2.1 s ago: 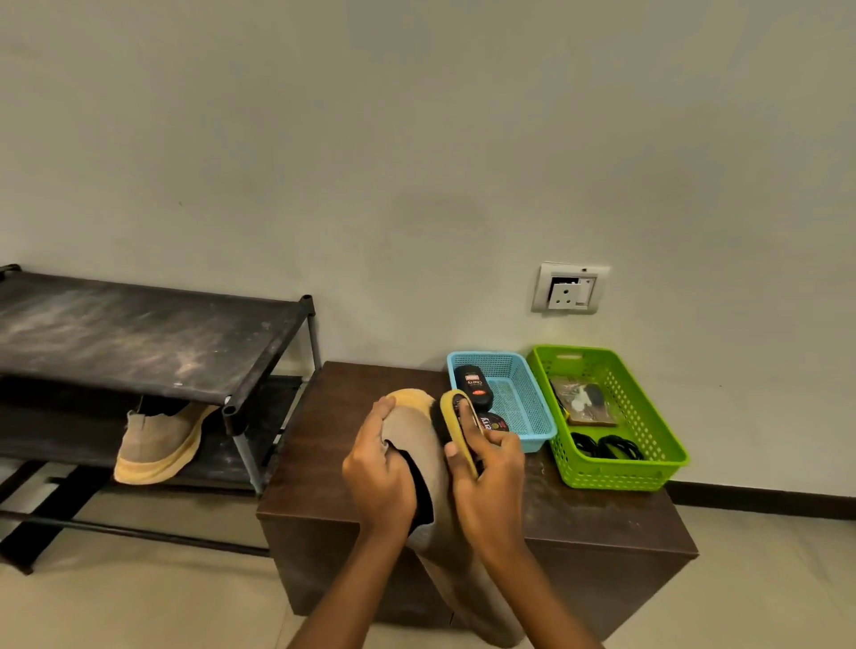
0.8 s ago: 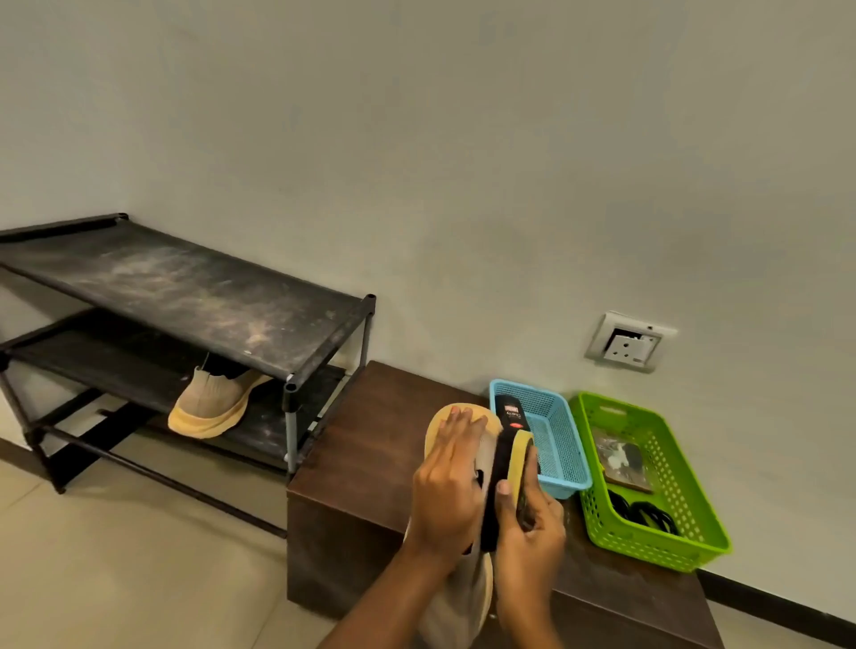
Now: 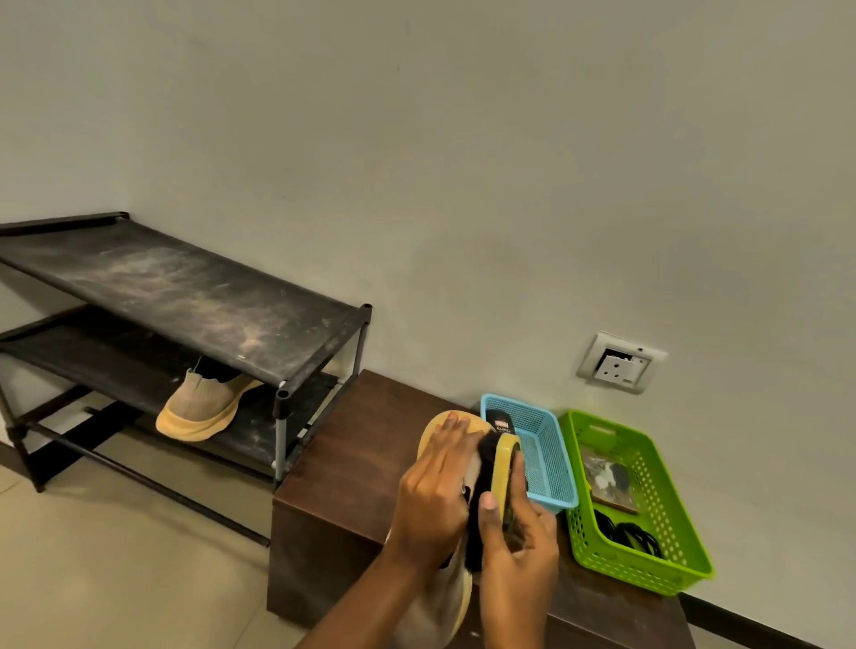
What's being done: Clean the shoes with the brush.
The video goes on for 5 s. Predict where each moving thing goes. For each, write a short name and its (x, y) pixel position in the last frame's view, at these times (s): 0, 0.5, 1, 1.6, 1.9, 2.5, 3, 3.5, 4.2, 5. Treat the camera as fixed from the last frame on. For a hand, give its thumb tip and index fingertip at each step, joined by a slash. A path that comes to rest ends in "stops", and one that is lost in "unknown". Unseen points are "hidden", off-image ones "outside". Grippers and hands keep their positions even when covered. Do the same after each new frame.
grey knit shoe with yellow sole: (452, 562) (456, 457) (446, 446) (456, 513) (449, 514) (439, 505) (450, 516) (469, 534) (458, 515) (425, 536)
yellow shoe brush with black bristles: (495, 492) (482, 494) (468, 503) (498, 519) (484, 515) (466, 527) (481, 514) (497, 541) (492, 517) (488, 496)
left hand: (467, 453)/(472, 426) (445, 447)/(456, 413) (422, 447)/(436, 407) (417, 457)/(430, 410) (403, 458)/(418, 407) (400, 462)/(413, 413) (403, 455)/(417, 408) (427, 462)/(445, 407) (412, 453)/(424, 405) (355, 477)/(354, 467)
right hand: (482, 494)/(524, 459) (468, 507)/(509, 469) (452, 520)/(494, 485) (468, 519)/(510, 503) (457, 526)/(479, 486) (452, 539)/(483, 490) (472, 520)/(497, 478) (495, 517)/(501, 489) (480, 520)/(527, 488) (482, 498)/(497, 462)

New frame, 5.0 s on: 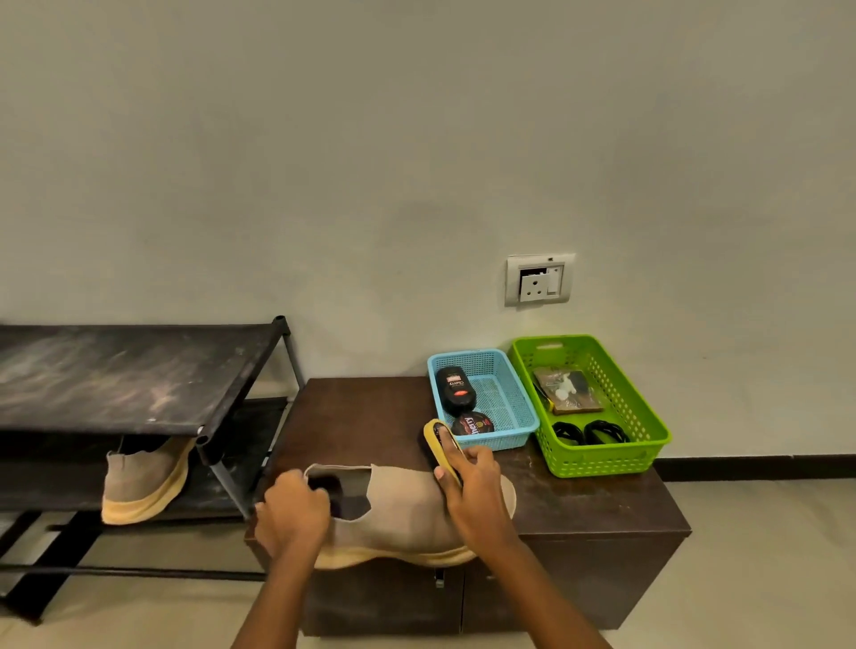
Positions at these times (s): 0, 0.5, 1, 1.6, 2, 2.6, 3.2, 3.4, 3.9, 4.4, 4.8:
grey knit shoe with yellow sole: (401, 515) (399, 517) (407, 477) (402, 499) (399, 503) (395, 481) (413, 456) (412, 456) (460, 430) (423, 440) (423, 454)
yellow shoe brush with black bristles: (444, 455) (440, 463) (445, 455) (425, 476) (420, 481) (416, 456) (460, 435) (455, 426) (407, 448) (486, 419) (510, 419)
left hand: (311, 489)/(310, 480) (353, 490)/(373, 457) (386, 534)/(384, 463) (391, 493)/(387, 437) (382, 538)/(390, 481) (377, 488)/(382, 440) (382, 468)/(392, 425) (379, 472)/(386, 426) (409, 466)/(402, 433) (383, 465)/(385, 425) (388, 473)/(391, 429)
right hand: (437, 459)/(445, 419) (436, 467)/(443, 424) (433, 458)/(452, 414) (414, 483)/(426, 434) (409, 488)/(421, 439) (398, 471)/(408, 419) (440, 437)/(457, 391) (441, 431)/(458, 387) (393, 464)/(407, 414) (468, 436)/(485, 384) (490, 432)/(516, 384)

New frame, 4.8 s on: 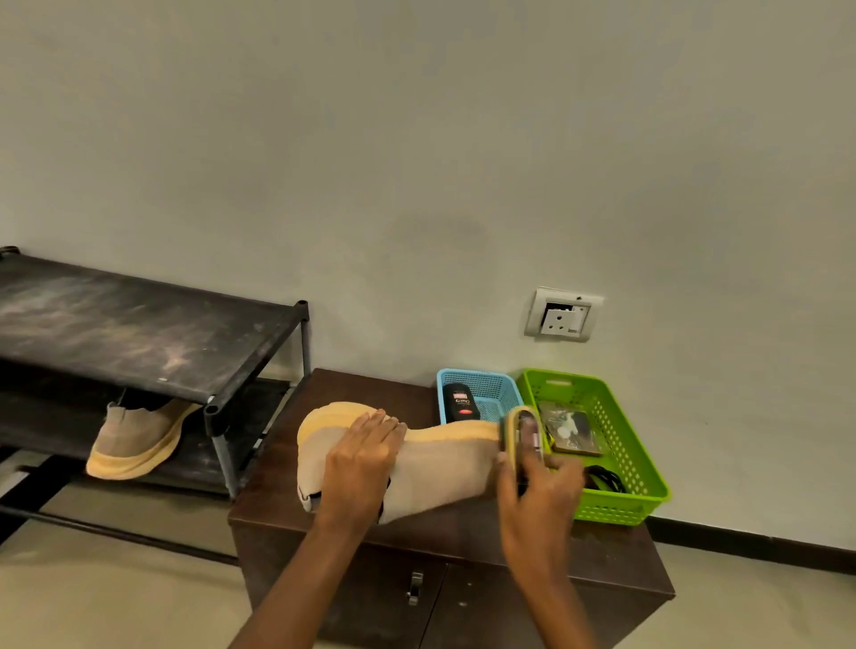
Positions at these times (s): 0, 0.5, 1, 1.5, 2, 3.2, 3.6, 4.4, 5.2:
grey knit shoe with yellow sole: (425, 466) (416, 474) (424, 465) (416, 462) (410, 461) (416, 451) (418, 456) (415, 460) (419, 442)
yellow shoe brush with black bristles: (522, 448) (460, 456) (535, 439) (453, 457) (444, 451) (502, 430) (514, 437) (543, 448) (514, 412)
left hand: (386, 479)/(399, 434) (385, 463)/(406, 431) (386, 470)/(397, 433) (394, 434)/(400, 419) (397, 444)/(402, 434) (377, 460)/(385, 420) (380, 459)/(391, 424) (381, 458)/(394, 426) (355, 432)/(379, 415)
right hand: (499, 457)/(534, 414) (440, 466)/(465, 419) (513, 448)/(548, 410) (436, 478)/(450, 427) (430, 472)/(440, 425) (482, 441)/(509, 398) (496, 442)/(522, 408) (531, 444)/(560, 416) (495, 432)/(519, 389)

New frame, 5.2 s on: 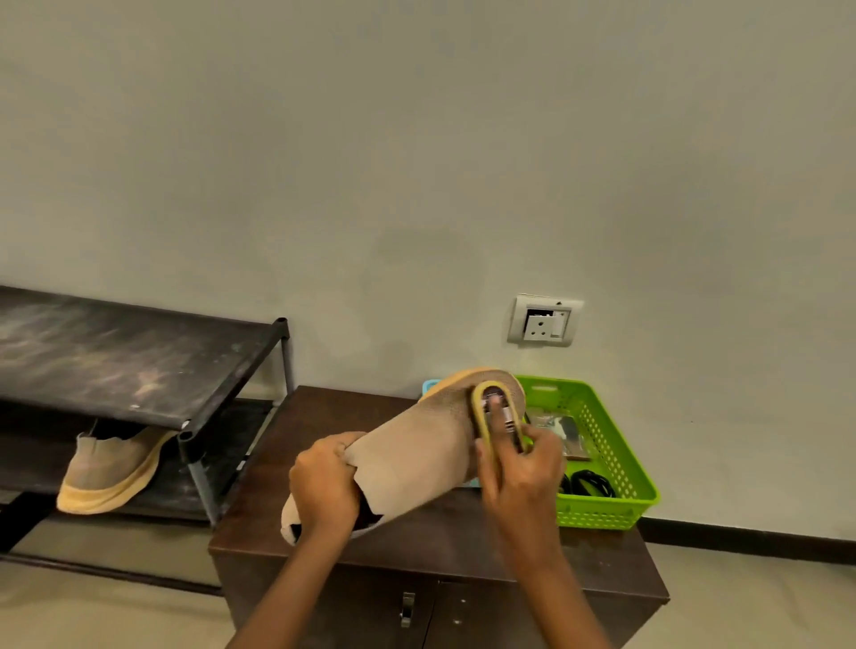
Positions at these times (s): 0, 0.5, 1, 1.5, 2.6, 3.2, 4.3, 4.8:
grey knit shoe with yellow sole: (404, 458) (415, 466) (401, 459) (396, 432) (359, 540) (373, 541) (370, 486) (369, 492)
yellow shoe brush with black bristles: (498, 423) (510, 424) (439, 467) (401, 481) (395, 505) (435, 500) (418, 465) (413, 464)
left hand: (338, 451)/(362, 433) (354, 459)/(376, 449) (350, 472)/(367, 480) (345, 460)/(353, 479) (330, 517)/(319, 472) (353, 493)/(384, 455) (344, 474)/(364, 415) (337, 478)/(356, 415)
right hand: (479, 444)/(501, 398) (488, 437)/(515, 394) (420, 495)/(433, 441) (391, 505)/(393, 451) (386, 520)/(385, 472) (424, 511)/(432, 463) (404, 488)/(423, 432) (406, 481)/(418, 426)

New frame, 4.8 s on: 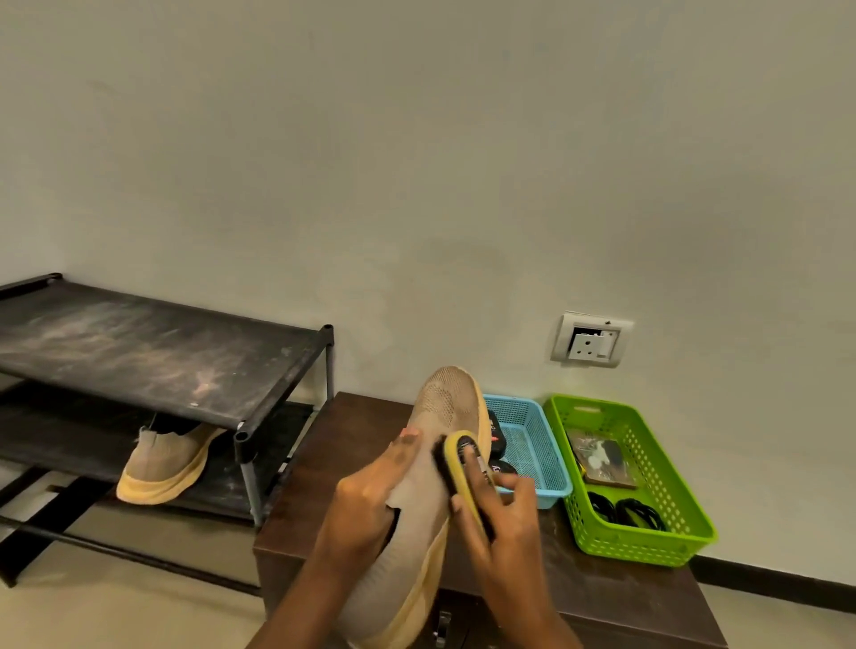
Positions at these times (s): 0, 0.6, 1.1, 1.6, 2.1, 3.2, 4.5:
grey knit shoe with yellow sole: (417, 506) (436, 538) (429, 522) (443, 455) (422, 499) (394, 507) (407, 553)
yellow shoe brush with black bristles: (465, 482) (503, 448) (517, 477) (426, 514) (484, 469) (459, 520) (470, 562)
left hand: (385, 489)/(407, 427) (424, 495)/(454, 483) (382, 501)/(419, 445) (406, 472)/(420, 441) (410, 484)/(409, 432) (354, 466)/(357, 436) (377, 574)/(397, 556)
right hand: (457, 499)/(472, 443) (490, 462)/(491, 418) (499, 483)/(523, 438) (410, 549)/(422, 485) (468, 485)/(493, 435) (438, 532)/(449, 475) (467, 538)/(475, 526)

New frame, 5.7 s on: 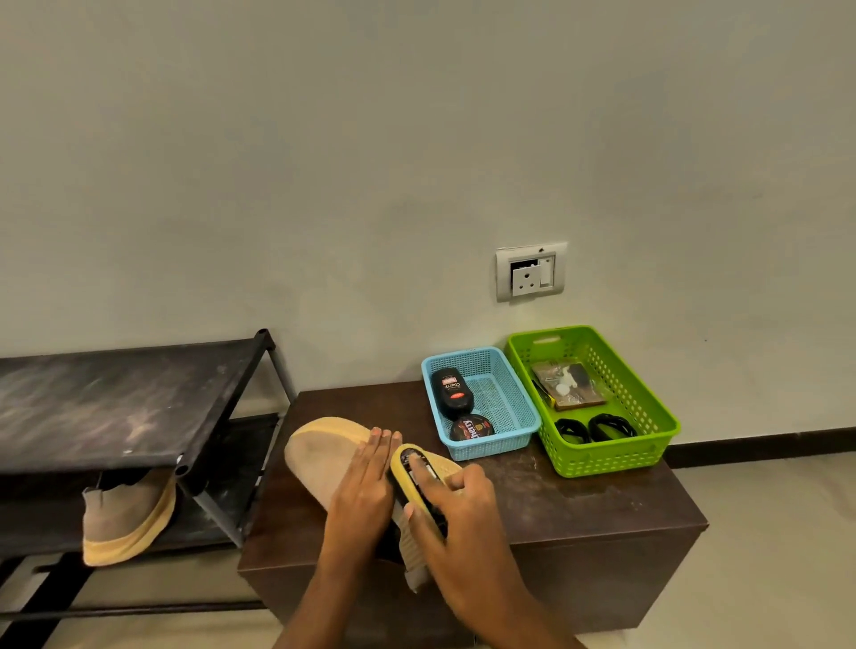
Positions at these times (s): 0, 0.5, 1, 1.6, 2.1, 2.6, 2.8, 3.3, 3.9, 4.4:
grey knit shoe with yellow sole: (368, 484) (334, 493) (330, 471) (377, 475) (370, 461) (363, 445) (367, 458) (375, 448) (380, 481) (391, 479)
yellow shoe brush with black bristles: (420, 487) (440, 474) (415, 463) (421, 465) (408, 460) (354, 519) (428, 451) (348, 528) (430, 464) (436, 458)
left hand: (397, 493)/(391, 448) (379, 487)/(366, 436) (374, 452)/(376, 413) (386, 469)/(370, 427) (373, 439)/(354, 419) (353, 443)/(349, 423) (364, 442)/(351, 414) (355, 459)/(391, 466) (372, 439)/(383, 416) (387, 449)/(388, 424)
right hand: (412, 503)/(409, 441) (422, 499)/(426, 445) (398, 478)/(406, 413) (399, 494)/(405, 424) (388, 483)/(397, 414) (344, 554)/(332, 481) (408, 480)/(420, 409) (333, 563)/(314, 561) (412, 502)/(393, 433) (424, 492)/(415, 414)

